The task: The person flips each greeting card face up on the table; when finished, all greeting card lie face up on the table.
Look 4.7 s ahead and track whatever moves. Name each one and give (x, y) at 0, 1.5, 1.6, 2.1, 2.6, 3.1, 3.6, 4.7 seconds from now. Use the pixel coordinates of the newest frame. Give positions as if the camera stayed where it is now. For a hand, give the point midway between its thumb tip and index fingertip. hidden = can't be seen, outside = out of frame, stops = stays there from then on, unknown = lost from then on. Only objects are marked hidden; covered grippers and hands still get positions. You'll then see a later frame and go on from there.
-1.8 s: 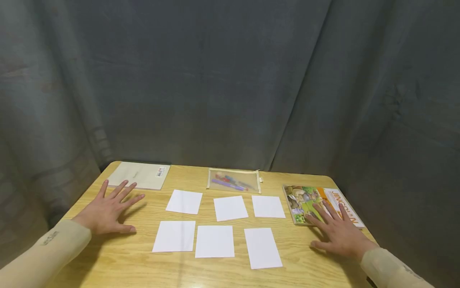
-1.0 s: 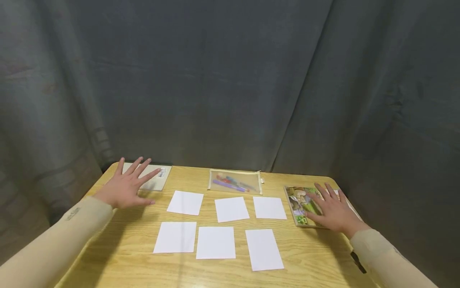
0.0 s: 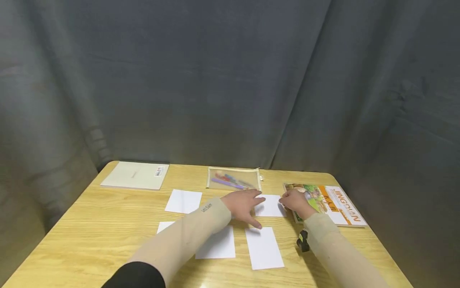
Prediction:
sunflower greeting card: (270, 206) (270, 203) (271, 200) (275, 193) (273, 192) (270, 190) (269, 188) (260, 207)
left hand: (266, 214) (266, 220) (262, 217) (258, 196) (256, 198) stops
right hand: (287, 204) (286, 200) (289, 197) (293, 190) (291, 190) (291, 192) (286, 192) (277, 200)

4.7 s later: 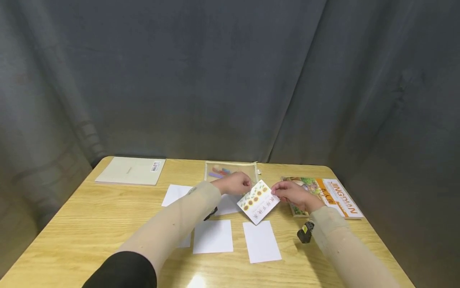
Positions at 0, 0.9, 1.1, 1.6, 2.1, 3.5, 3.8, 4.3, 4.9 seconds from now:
sunflower greeting card: (258, 202) (258, 163) (259, 164) (258, 179) (261, 185) (267, 201) stops
left hand: (252, 192) (247, 170) (248, 171) (245, 173) (246, 183) (256, 202) (242, 188) (231, 211) (233, 211)
right hand: (275, 195) (273, 179) (274, 179) (277, 186) (280, 189) unknown

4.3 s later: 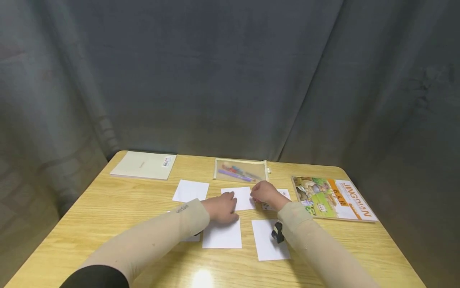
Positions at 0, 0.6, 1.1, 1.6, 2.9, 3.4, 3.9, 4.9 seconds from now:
sunflower greeting card: (238, 198) (236, 198) (236, 193) (237, 189) (236, 182) (229, 195) (231, 170) (232, 175)
left hand: (240, 209) (241, 208) (237, 202) (223, 192) (223, 179) (226, 182) (221, 170) (219, 168)
right hand: (255, 196) (253, 195) (253, 192) (255, 186) (254, 188) (246, 191) (249, 179) (250, 182)

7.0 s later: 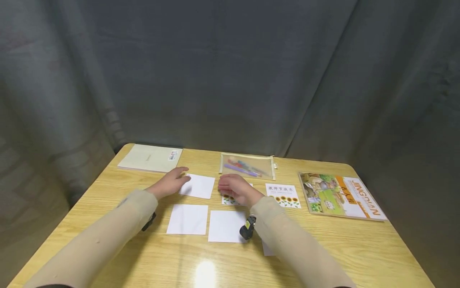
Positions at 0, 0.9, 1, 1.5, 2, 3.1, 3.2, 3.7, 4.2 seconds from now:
plum blossom greeting card: (198, 186) (199, 185) (199, 186) (199, 185) (199, 183) (204, 175) (204, 176) (199, 181) (198, 182)
left hand: (190, 174) (197, 189) (198, 192) (199, 193) (198, 192) (188, 174) (188, 174) (185, 179) (186, 188)
right hand: (223, 181) (216, 186) (215, 185) (214, 184) (212, 185) (222, 177) (222, 178) (214, 184) (210, 184)

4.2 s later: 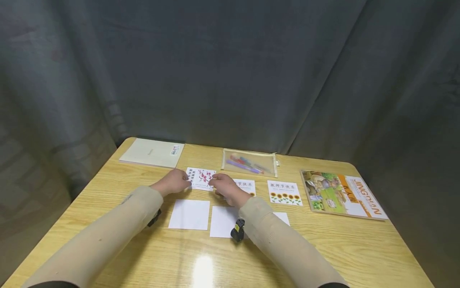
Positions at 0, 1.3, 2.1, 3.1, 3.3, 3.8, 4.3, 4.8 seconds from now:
red calligraphy greeting card: (190, 214) (190, 212) (190, 207) (199, 191) (199, 189) (200, 189) (193, 193) (186, 196)
left hand: (188, 184) (195, 223) (194, 214) (183, 197) (183, 193) (183, 191) (175, 190) (171, 195)
right hand: (212, 181) (207, 207) (207, 204) (219, 192) (220, 190) (218, 192) (213, 199) (204, 206)

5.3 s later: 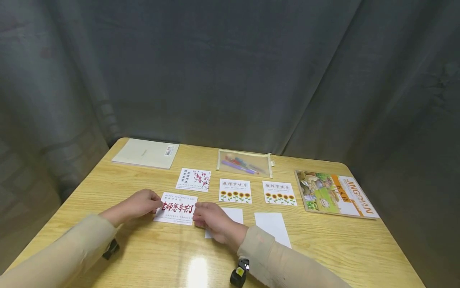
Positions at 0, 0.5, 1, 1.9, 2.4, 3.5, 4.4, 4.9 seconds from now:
white-backed greeting card: (225, 222) (225, 222) (225, 222) (226, 221) (227, 220) (233, 214) (236, 203) (234, 192)
left hand: (161, 210) (164, 205) (210, 199) (234, 242) (235, 237) (224, 223) (219, 204) (217, 195)
right hand: (196, 213) (199, 211) (235, 203) (249, 217) (250, 213) (252, 210) (257, 202) (255, 199)

